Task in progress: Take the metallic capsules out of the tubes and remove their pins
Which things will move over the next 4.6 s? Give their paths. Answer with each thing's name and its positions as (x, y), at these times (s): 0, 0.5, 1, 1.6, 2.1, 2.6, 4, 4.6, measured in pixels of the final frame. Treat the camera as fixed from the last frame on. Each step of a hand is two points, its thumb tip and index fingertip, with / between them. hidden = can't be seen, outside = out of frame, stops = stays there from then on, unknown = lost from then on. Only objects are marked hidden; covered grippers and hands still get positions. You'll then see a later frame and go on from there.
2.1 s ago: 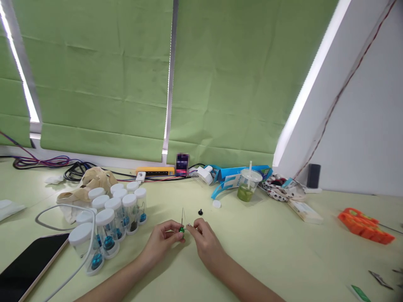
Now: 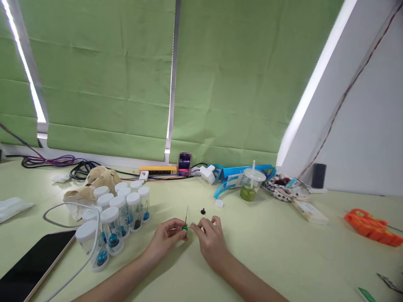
small black round cap: (203, 211) (203, 211) (203, 211) (203, 211) (203, 216) (203, 220) (196, 229) (196, 229)
left hand: (188, 232)/(188, 229) (188, 233)/(188, 230) (182, 225)/(183, 222) (180, 221)/(183, 218) (178, 219)/(180, 219) (181, 222)/(181, 221) (183, 227)/(183, 224) (183, 227)/(183, 226)
right hand: (201, 228)/(191, 225) (202, 230)/(191, 226) (204, 225)/(195, 223) (196, 228)/(196, 222) (198, 223)/(201, 210) (204, 224)/(200, 220) (196, 235)/(192, 231) (198, 233)/(191, 230)

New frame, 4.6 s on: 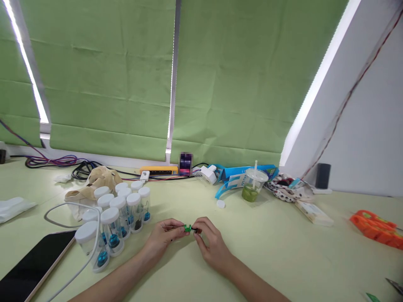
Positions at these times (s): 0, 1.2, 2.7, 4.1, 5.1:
green metallic capsule with long pins: (187, 228) (190, 233) stops
left hand: (184, 229)/(184, 227) (188, 235)/(184, 234) (189, 236)/(185, 238) stops
right hand: (199, 235)/(192, 231) (198, 236)/(194, 239) (200, 236)/(198, 238) stops

